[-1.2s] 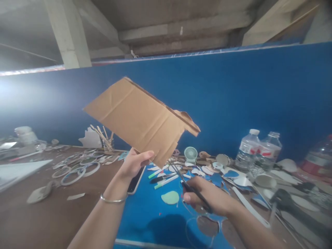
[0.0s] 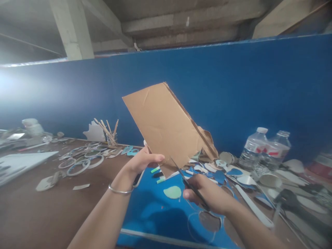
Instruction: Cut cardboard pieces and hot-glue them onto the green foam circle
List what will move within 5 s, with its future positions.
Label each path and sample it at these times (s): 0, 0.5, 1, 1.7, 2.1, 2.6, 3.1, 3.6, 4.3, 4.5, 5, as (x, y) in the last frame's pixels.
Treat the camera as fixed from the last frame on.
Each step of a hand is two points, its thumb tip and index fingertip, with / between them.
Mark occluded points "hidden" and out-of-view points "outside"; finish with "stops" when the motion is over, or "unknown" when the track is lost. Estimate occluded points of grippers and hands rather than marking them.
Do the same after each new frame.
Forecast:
large brown cardboard sheet: (166, 127) (171, 125) (170, 123) (173, 122) (173, 119) (137, 118) (108, 150) (118, 174) stops
black-handled scissors: (183, 177) (184, 173) (184, 172) (185, 174) (184, 172) (204, 162) (211, 160) (208, 161) (192, 167) (192, 168) (189, 169)
small brown cardboard piece: hidden hidden hidden hidden hidden (177, 150) (188, 161) (187, 168) (187, 159) stops
left hand: (165, 159)/(161, 159) (171, 156)/(169, 162) (170, 158)/(168, 164) (175, 164)/(175, 164) (175, 162)/(175, 158) (172, 148)/(171, 162) (151, 156)/(152, 157) (182, 165)/(182, 166) (185, 152)/(185, 157) stops
right hand: (180, 195)/(195, 199) (179, 180)/(188, 194) (177, 183)/(192, 195) (182, 182)/(190, 194) (179, 182)/(190, 195) (187, 165)/(188, 168) (193, 161)/(195, 163) (191, 166)/(193, 171) (184, 173)/(186, 186) (183, 174)/(187, 186) (180, 176)/(194, 186)

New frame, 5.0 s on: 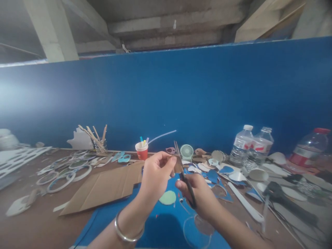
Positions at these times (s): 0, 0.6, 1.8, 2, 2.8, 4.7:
large brown cardboard sheet: (106, 187) (106, 187) (106, 187) (106, 187) (106, 187) (43, 224)
black-handled scissors: (182, 174) (206, 164) (204, 158) (209, 158) hidden (208, 174)
small brown cardboard piece: (177, 165) (181, 169) (180, 167) (176, 165) hidden (182, 222)
silver and black marker: (160, 178) (160, 178) (160, 178) (160, 178) (160, 178) (207, 190)
black marker cap: (152, 182) (152, 182) (152, 182) (152, 182) (152, 182) (187, 181)
left hand: (175, 157)/(175, 163) (180, 160)/(179, 167) (174, 160)/(173, 162) (174, 159)/(172, 162) (188, 226)/(186, 225) (116, 179)/(117, 179)
right hand: (173, 183)/(187, 193) (186, 167)/(186, 169) (188, 167)/(189, 159) (199, 169)/(200, 156) (212, 172)/(209, 169) (197, 184)/(195, 191)

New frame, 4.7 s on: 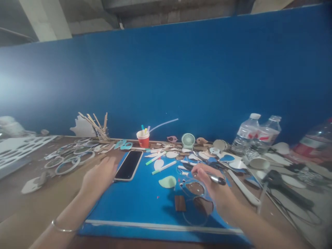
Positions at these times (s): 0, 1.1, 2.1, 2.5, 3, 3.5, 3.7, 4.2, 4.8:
large brown cardboard sheet: (54, 201) (74, 188) stops
small brown cardboard piece: (180, 203) (180, 203) (183, 193) stops
silver and black marker: (207, 176) (203, 164) (201, 181) (201, 179) (201, 180) (201, 181) stops
black marker cap: (188, 167) (180, 189) (187, 220) (189, 225) (190, 224) (190, 226) stops
left hand: (118, 164)/(119, 164) (179, 212)/(179, 190) (182, 208)/(183, 207) (184, 216)/(186, 211) (186, 218)/(188, 211) stops
right hand: (197, 170)/(194, 176) (195, 156)/(195, 165) (183, 181)/(186, 184) (184, 178)/(192, 185) (183, 179)/(190, 186) (183, 179)/(190, 187) (183, 180)/(189, 188) (183, 182)/(188, 190) (182, 186)/(188, 192)

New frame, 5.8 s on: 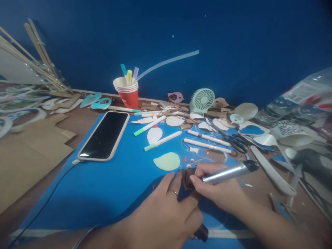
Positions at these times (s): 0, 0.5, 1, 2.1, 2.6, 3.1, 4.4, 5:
silver and black marker: (226, 174) (225, 168) (228, 168) (230, 168) (231, 167) (232, 167) (234, 174) (233, 174)
right hand: (193, 177)/(205, 188) (198, 172)/(213, 181) (194, 163)/(202, 174) (198, 163)/(209, 175) (200, 167)/(212, 176) (201, 168)/(213, 178) (200, 174)/(214, 185) (200, 174)/(215, 185)

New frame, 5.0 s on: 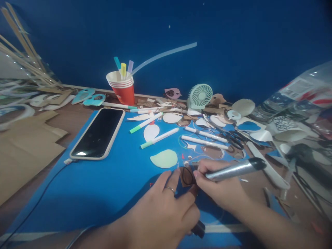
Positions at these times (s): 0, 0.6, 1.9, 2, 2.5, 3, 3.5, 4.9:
right hand: (197, 171)/(212, 181) (190, 173)/(199, 185) (189, 171)/(198, 182) (189, 171)/(199, 181) (194, 168)/(208, 180) (190, 168)/(198, 179) (193, 167)/(204, 179) (194, 162)/(207, 174)

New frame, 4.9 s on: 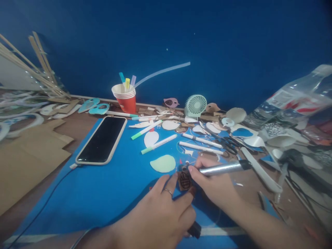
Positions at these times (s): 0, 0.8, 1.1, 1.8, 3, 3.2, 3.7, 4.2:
silver and black marker: (220, 169) (221, 171) (227, 167) (240, 195) (222, 169) (218, 169) (216, 169) (215, 170)
black marker cap: (195, 230) (194, 230) (194, 230) (195, 236) (193, 217) (193, 218) (193, 217) (195, 228)
left hand: (193, 232)/(190, 211) (192, 232)/(190, 212) (193, 233)/(191, 211) (190, 231)/(189, 210) (191, 220)/(184, 204) (189, 217)/(184, 204) (191, 220)/(187, 204) (191, 227)/(192, 211)
right hand: (192, 166)/(203, 177) (190, 170)/(202, 180) (196, 160)/(199, 169) (197, 168)/(191, 166) (189, 167)/(200, 177) (186, 166)/(196, 176) (185, 166)/(194, 176) (185, 166)/(193, 175)

